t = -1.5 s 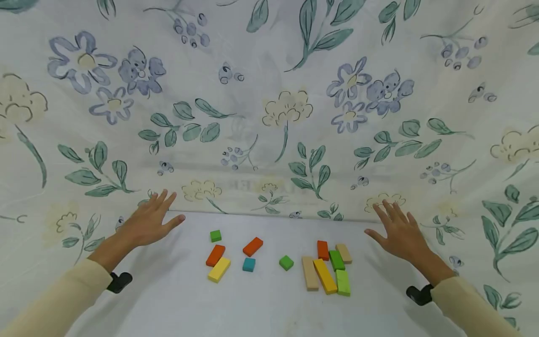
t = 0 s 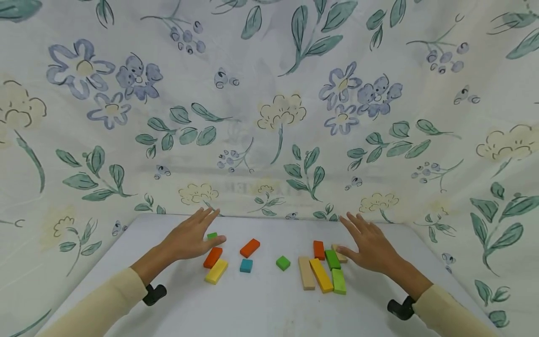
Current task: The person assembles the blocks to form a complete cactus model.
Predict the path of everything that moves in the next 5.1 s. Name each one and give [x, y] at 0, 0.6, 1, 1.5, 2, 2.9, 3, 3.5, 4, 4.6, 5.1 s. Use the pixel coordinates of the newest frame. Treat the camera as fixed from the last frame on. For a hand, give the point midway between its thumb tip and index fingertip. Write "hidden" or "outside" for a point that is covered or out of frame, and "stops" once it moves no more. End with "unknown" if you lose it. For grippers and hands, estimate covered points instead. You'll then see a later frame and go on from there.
long natural wood block: [307, 272] [307, 272] [307, 272] [307, 272] [307, 272] [307, 272] [307, 272] [308, 272] [309, 273] [297, 261] [282, 268]
left hand: [218, 225] [227, 229] [243, 234] unknown
right hand: [333, 234] [327, 238] [321, 246] [314, 253] [315, 258] [312, 265] [312, 266] [311, 270] [311, 271] [313, 274] [315, 277]

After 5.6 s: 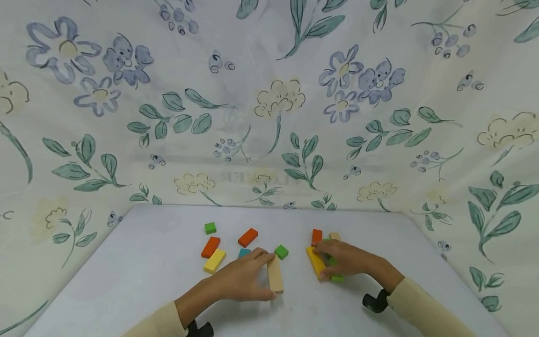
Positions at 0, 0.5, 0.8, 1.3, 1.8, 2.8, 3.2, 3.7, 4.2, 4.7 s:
long natural wood block: [275, 274] [277, 302] [276, 306] [275, 305] [275, 304] stops
long golden yellow block: [318, 263] [317, 264] [317, 262] [316, 261] [307, 253] [275, 260] stops
left hand: [271, 274] [275, 304] [275, 309] stops
right hand: [311, 265] [309, 265] [309, 266] [307, 266] [299, 257] [265, 266] [264, 266] [267, 267] stops

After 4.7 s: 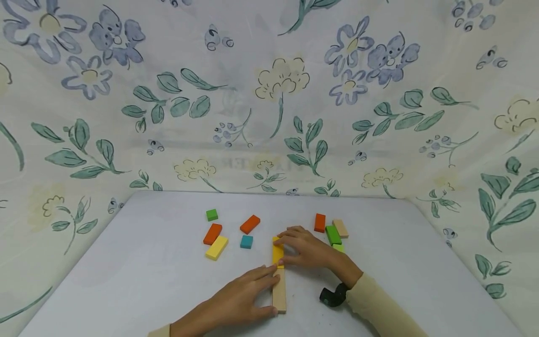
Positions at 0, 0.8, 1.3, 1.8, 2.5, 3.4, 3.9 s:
long natural wood block: [280, 290] [280, 291] [279, 290] [280, 290] [278, 287] [277, 303] [276, 305]
long golden yellow block: [278, 252] [279, 252] [278, 251] [279, 251] [278, 250] [277, 261] [276, 263]
right hand: [271, 254] [271, 254] [275, 245] [289, 234] [286, 238] stops

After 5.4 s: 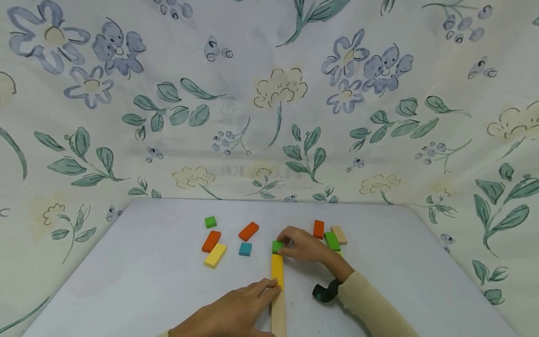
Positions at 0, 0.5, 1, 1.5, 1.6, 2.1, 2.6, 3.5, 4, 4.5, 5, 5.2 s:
right hand: [272, 248] [271, 251] [271, 251] [271, 251] [271, 251] [271, 251] [271, 251] [281, 240] [309, 245] [329, 262] [332, 269] [331, 270]

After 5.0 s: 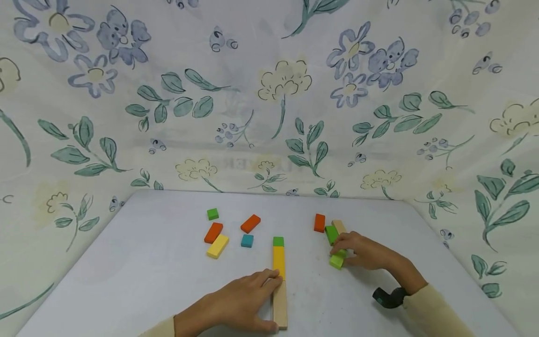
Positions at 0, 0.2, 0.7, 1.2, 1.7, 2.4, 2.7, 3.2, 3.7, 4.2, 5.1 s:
lime green rectangular block: [338, 258] [337, 258] [331, 250] [314, 248] [304, 250] [299, 257] stops
right hand: [333, 262] [332, 263] [323, 255] [306, 252] [295, 254] [288, 263] stops

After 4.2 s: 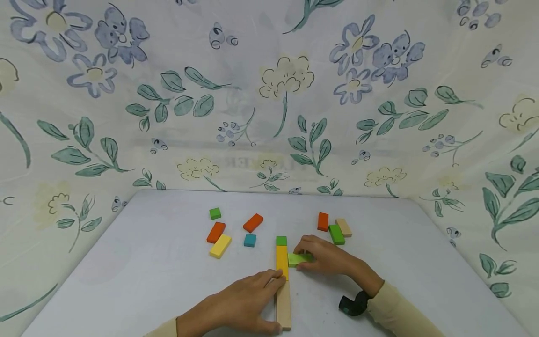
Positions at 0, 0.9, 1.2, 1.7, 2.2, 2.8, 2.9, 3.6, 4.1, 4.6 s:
right hand: [290, 264] [290, 265] [290, 265] [290, 265] [288, 263] [315, 221] [318, 218] [319, 221] stops

